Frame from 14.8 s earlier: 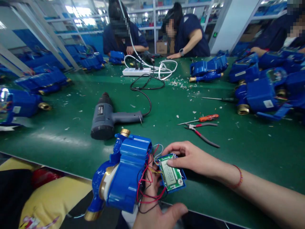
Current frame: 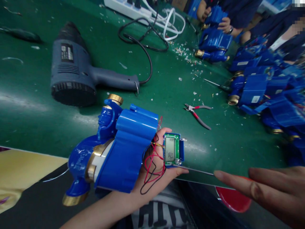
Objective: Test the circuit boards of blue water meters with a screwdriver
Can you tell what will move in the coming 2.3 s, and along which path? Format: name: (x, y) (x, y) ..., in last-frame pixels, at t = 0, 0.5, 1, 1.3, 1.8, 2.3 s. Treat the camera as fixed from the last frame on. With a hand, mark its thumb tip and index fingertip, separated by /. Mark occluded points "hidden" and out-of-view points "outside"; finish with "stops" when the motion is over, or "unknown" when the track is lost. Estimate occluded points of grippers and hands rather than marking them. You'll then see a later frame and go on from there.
green LCD circuit board in blue tray: (173, 150) (175, 150) (177, 152) (182, 149) stops
orange-handled screwdriver: hidden (213, 174) (209, 139) (201, 140) (200, 138) (178, 123)
left hand: (189, 168)/(173, 133) (191, 168)/(170, 130) (173, 161)/(169, 129) (184, 159)/(168, 130) (189, 157)/(174, 132) (183, 148)/(168, 129)

